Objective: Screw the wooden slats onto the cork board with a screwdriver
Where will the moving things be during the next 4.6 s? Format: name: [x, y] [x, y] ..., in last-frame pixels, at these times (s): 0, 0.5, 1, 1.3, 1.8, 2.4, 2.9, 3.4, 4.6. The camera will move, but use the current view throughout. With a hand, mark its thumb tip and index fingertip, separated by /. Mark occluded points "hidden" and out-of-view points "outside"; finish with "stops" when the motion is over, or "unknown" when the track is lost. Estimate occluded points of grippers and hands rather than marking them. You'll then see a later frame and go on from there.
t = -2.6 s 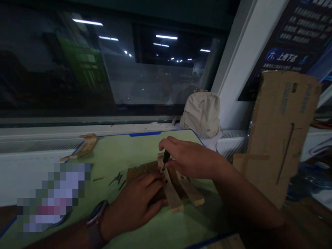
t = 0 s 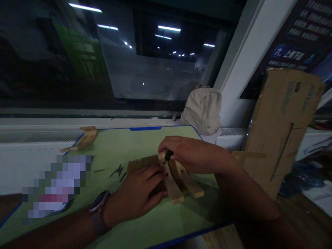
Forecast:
black-handled screwdriver: [168, 155] [168, 148] [165, 149] [166, 152] [163, 151] [166, 150] [168, 149] [167, 154] [169, 151]
right hand: [171, 158]/[159, 155] [157, 150]/[169, 143] [164, 151]/[159, 143] [156, 145]/[168, 143] [161, 155]/[154, 147] [164, 153]/[161, 145] [157, 152]/[169, 149] [164, 150]/[159, 145] [169, 147]/[171, 144]

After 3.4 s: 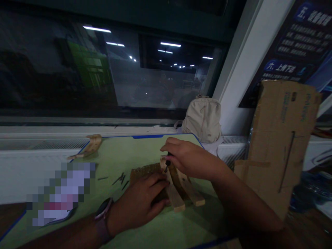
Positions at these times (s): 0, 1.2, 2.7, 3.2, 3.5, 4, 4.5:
black-handled screwdriver: [169, 161] [170, 159] [168, 160] [171, 154] [165, 161] [172, 156] [170, 158]
right hand: [166, 157]/[161, 152] [171, 154]/[173, 152] [171, 159]/[166, 162] [167, 149]/[172, 146] [167, 161]/[161, 161] [169, 151]/[175, 146] [168, 156]/[173, 153]

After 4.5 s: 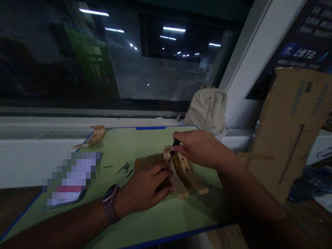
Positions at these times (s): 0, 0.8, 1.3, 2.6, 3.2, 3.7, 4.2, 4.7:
black-handled screwdriver: [174, 149] [170, 149] [169, 151] [171, 151] [169, 150] [173, 144] [176, 144] [171, 155]
right hand: [172, 147]/[177, 144] [166, 146]/[168, 142] [170, 151]/[167, 149] [169, 155]/[169, 153] [167, 147]/[159, 142] [163, 140]/[173, 139] [170, 150]/[175, 146] [169, 159]/[158, 151]

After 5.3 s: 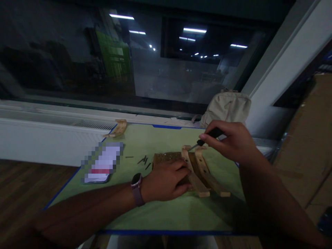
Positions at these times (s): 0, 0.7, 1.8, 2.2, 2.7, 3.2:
black-handled screwdriver: [204, 139] [223, 152] [230, 158] [227, 157] [227, 157] [230, 157]
left hand: [191, 187]/[191, 175] [191, 188]/[190, 174] [151, 167]/[150, 161] [151, 157]/[153, 155] [196, 156]/[192, 155] [189, 162]/[193, 163]
right hand: [198, 137]/[205, 139] [231, 142]/[229, 149] [241, 148]/[237, 153] [238, 148]/[234, 153] [239, 146]/[233, 152] [242, 146]/[236, 153]

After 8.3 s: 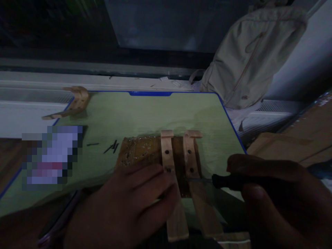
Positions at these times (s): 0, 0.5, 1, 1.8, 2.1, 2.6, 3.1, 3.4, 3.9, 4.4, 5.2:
black-handled screwdriver: [230, 182] [233, 167] [235, 152] hidden hidden hidden hidden hidden [215, 154] [180, 157] [157, 182]
small black screw: [169, 171] [169, 171] [169, 171] [170, 171] hidden hidden hidden [165, 174] [165, 174] [163, 176] [157, 187]

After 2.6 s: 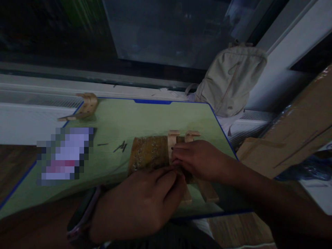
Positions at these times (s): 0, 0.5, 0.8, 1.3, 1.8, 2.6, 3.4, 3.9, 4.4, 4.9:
black-handled screwdriver: hidden hidden hidden [213, 137] [190, 144] [180, 154] [190, 148] [192, 155] [188, 154] [186, 149]
small black screw: hidden hidden [174, 162] [174, 162] [173, 164] [172, 168] [175, 164] stops
left hand: [176, 189]/[183, 181] [179, 189]/[182, 183] [180, 190]/[183, 183] [178, 195]/[170, 166] [171, 172]/[176, 157] [170, 165]/[174, 161] [169, 160]/[172, 161] [169, 159]/[174, 161] [169, 159]/[175, 159] [169, 160]/[173, 161]
right hand: [175, 162]/[177, 164] [176, 161]/[177, 165] [183, 157]/[177, 152] [222, 123]/[220, 118] [195, 133]/[196, 127] [191, 150]/[175, 128] [195, 140]/[200, 127] [189, 156]/[194, 138] [186, 156]/[193, 138] [189, 151]/[196, 132]

